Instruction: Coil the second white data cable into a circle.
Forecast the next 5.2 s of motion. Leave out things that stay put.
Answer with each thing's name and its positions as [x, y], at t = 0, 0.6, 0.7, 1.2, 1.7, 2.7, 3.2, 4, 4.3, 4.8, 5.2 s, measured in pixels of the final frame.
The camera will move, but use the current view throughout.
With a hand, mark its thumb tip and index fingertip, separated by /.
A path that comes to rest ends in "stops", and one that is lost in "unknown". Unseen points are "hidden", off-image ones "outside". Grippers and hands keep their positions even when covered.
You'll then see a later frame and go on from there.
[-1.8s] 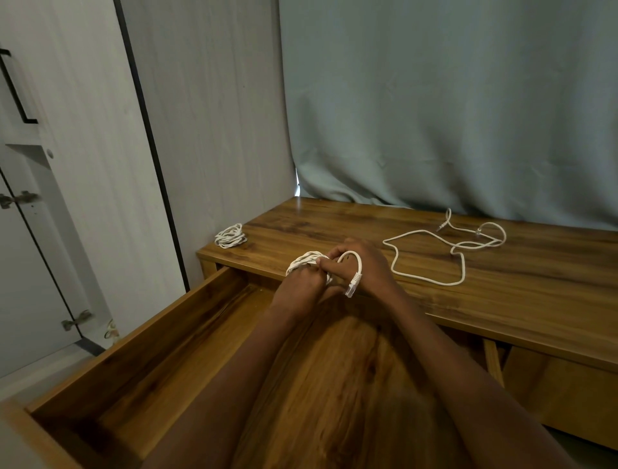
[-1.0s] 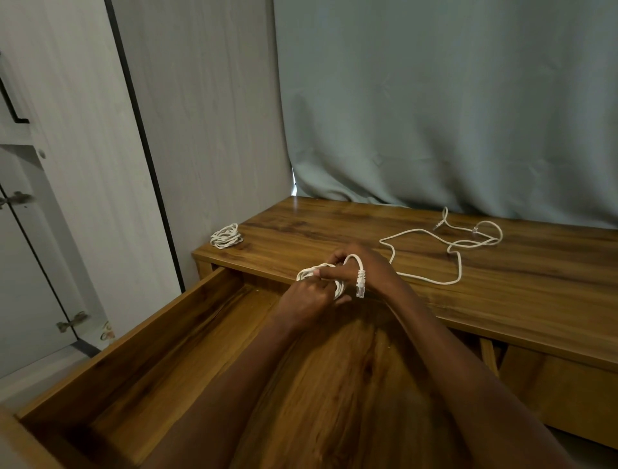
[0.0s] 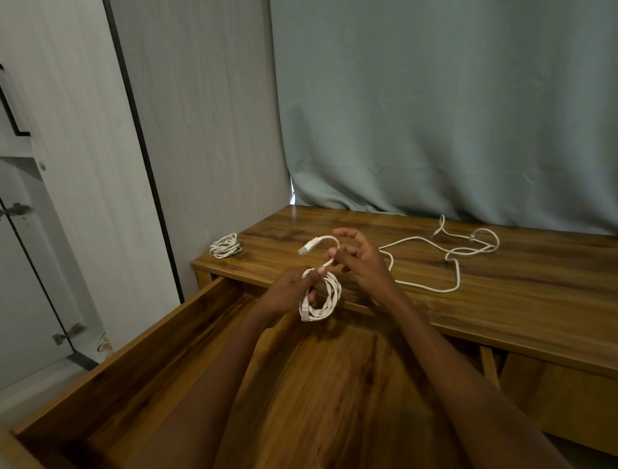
white data cable: [321, 293] [319, 299] [318, 296] [314, 309] [324, 291] [310, 286] [314, 288] [333, 311] [322, 292] [309, 287] [309, 286]
left hand: [326, 268]/[319, 290] [328, 271]/[317, 296] [327, 270]/[317, 294] [334, 285]/[332, 309] [328, 261]/[322, 289] [307, 259]/[313, 279] [313, 263]/[316, 286] [346, 296]/[341, 305] [328, 269]/[329, 291] [314, 263]/[316, 286] [306, 260]/[308, 274]
right hand: [331, 251]/[333, 239] [344, 248]/[334, 238] [347, 248]/[336, 242] [322, 260]/[316, 255] [333, 263]/[333, 259] [306, 273]/[309, 262] [343, 241]/[343, 244] [344, 259]/[342, 259] [324, 254]/[317, 275] [317, 287]/[306, 262] [301, 278]/[308, 255]

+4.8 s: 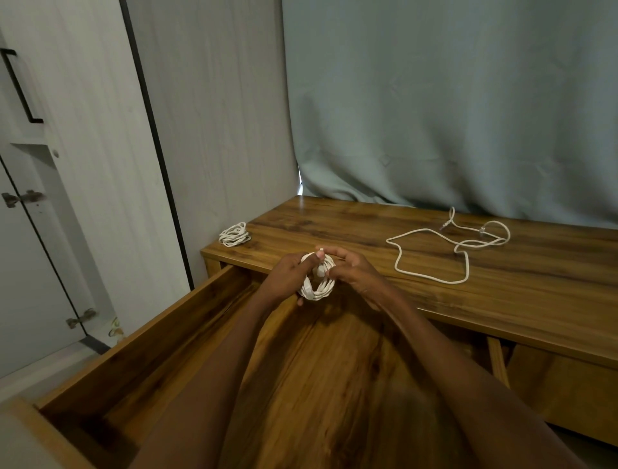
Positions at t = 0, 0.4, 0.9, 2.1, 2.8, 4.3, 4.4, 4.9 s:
white data cable: [318, 276] [318, 274] [315, 280] [333, 289] [313, 273] [337, 272] [340, 272] [330, 267]
left hand: [324, 251]/[325, 275] [315, 249]/[317, 263] [311, 256]/[317, 277] [335, 279]/[333, 263] [313, 262]/[312, 254] [332, 271]/[327, 255] [333, 269]/[330, 252] [324, 262]/[325, 245]
right hand: [325, 276]/[315, 251] [310, 266]/[317, 244] [314, 273]/[324, 259] [336, 263]/[335, 260] [321, 276]/[315, 257] [340, 245]/[336, 251] [342, 245]/[339, 248] [317, 294]/[335, 232]

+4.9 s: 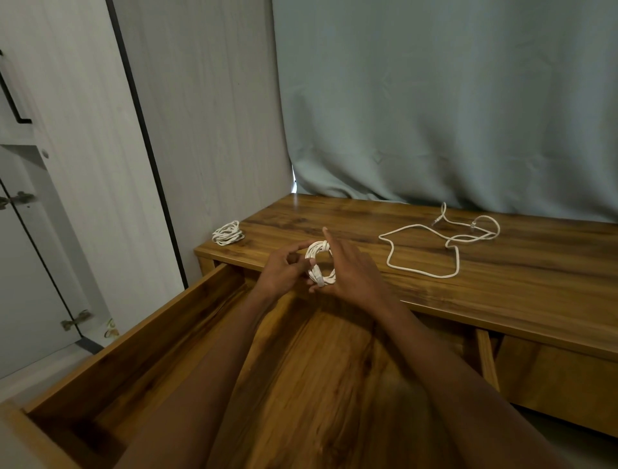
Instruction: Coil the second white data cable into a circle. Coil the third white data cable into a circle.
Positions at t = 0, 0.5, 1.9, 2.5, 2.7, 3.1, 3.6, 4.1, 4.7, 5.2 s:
white data cable: [322, 263] [326, 264] [273, 255] [267, 232] [262, 226] [249, 222] stops
white data cable: [443, 241] [443, 241] [443, 241] [443, 241] [443, 241] [443, 241] [443, 241] [443, 241] [443, 241] [414, 247]
left hand: [316, 259]/[316, 242] [320, 263]/[321, 246] [266, 259]/[261, 246] [244, 254]/[243, 249] [242, 253]/[242, 249] [245, 250]/[245, 245] [249, 248]/[250, 243] [287, 246]/[289, 243] [327, 259]/[327, 254] [332, 263]/[333, 256]
right hand: [309, 291]/[326, 229] [320, 276]/[332, 250] [286, 253]/[283, 249] [273, 228]/[277, 231] [267, 225]/[271, 228] [258, 220]/[258, 215] [270, 229]/[267, 218] [317, 238]/[311, 239] [385, 267]/[390, 269] [419, 260]/[407, 248]

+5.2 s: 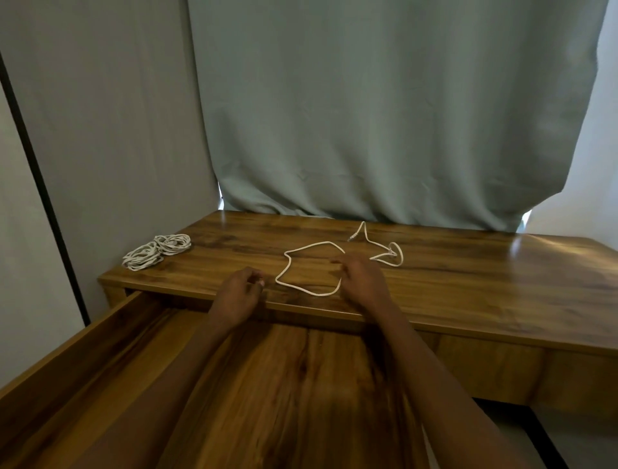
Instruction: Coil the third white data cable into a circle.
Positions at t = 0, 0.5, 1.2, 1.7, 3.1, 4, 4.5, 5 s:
white data cable: [340, 258] [314, 261] [296, 269] [285, 266] [301, 258] [335, 260] [331, 263] [379, 277]
left hand: [261, 280]/[263, 273] [286, 302]/[283, 279] [264, 292]/[262, 279] [266, 276]/[272, 277] [233, 275]/[236, 257] [249, 252]/[242, 291] [166, 246]/[185, 250] [244, 261]/[236, 316]
right hand: [343, 271]/[332, 260] [305, 282]/[297, 270] [327, 274]/[327, 275] [294, 279]/[294, 262] [265, 271]/[271, 276] [260, 277]/[261, 277] [238, 298]/[249, 301] [264, 276]/[263, 270]

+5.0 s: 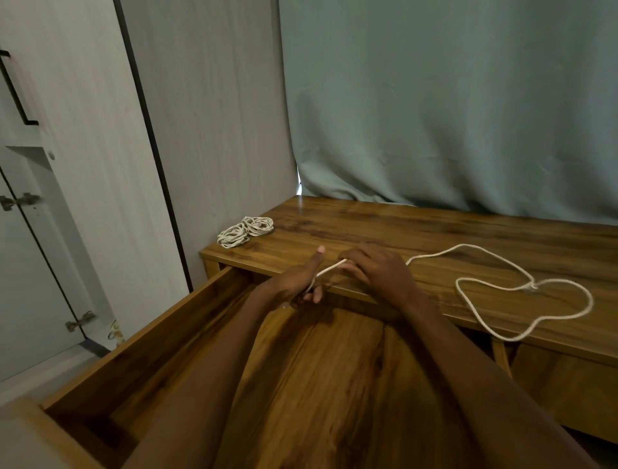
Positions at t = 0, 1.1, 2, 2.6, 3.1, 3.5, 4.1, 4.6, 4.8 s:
white data cable: [473, 276] [445, 262] [410, 290] [423, 275] [398, 299] [432, 289] [343, 275] [304, 277] [310, 276]
left hand: [324, 247]/[315, 300] [306, 244]/[311, 286] [248, 224]/[268, 240] [335, 242]/[306, 282] [261, 228]/[279, 233] [314, 247]/[310, 300] [293, 224]/[296, 240] [268, 227]/[296, 254] [297, 238]/[308, 295]
right hand: [344, 263]/[342, 256] [342, 261]/[336, 249] [326, 287]/[324, 283] [342, 262]/[337, 254] [313, 294]/[317, 287] [339, 264]/[337, 259] [322, 281]/[332, 280] [313, 288]/[313, 284] [333, 265]/[331, 262]

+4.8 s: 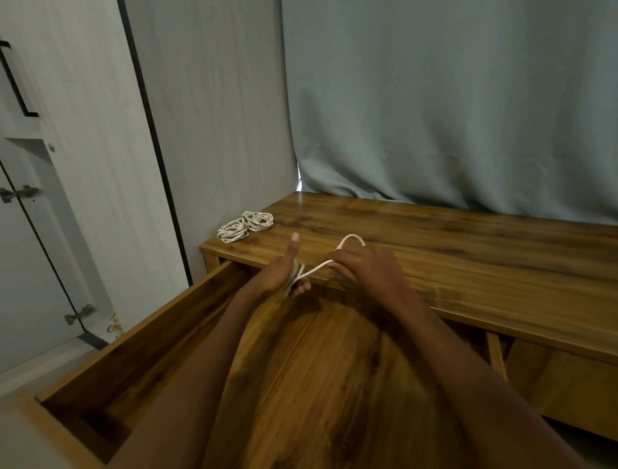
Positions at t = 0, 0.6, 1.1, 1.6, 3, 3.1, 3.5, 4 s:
white data cable: [309, 271] [322, 243] [270, 250] [310, 285] [321, 271] [322, 270] [325, 264] [348, 274]
left hand: [297, 233]/[307, 290] [317, 224]/[290, 252] [264, 218]/[277, 227] [327, 256]/[308, 297] [336, 291]/[333, 274] [337, 288]/[333, 277] [335, 286]/[330, 274] [348, 280]/[338, 268]
right hand: [332, 260]/[330, 257] [344, 251]/[341, 246] [306, 293]/[307, 291] [333, 262]/[332, 257] [320, 269]/[322, 246] [322, 266]/[326, 244] [332, 263]/[332, 246] [339, 262]/[337, 258]

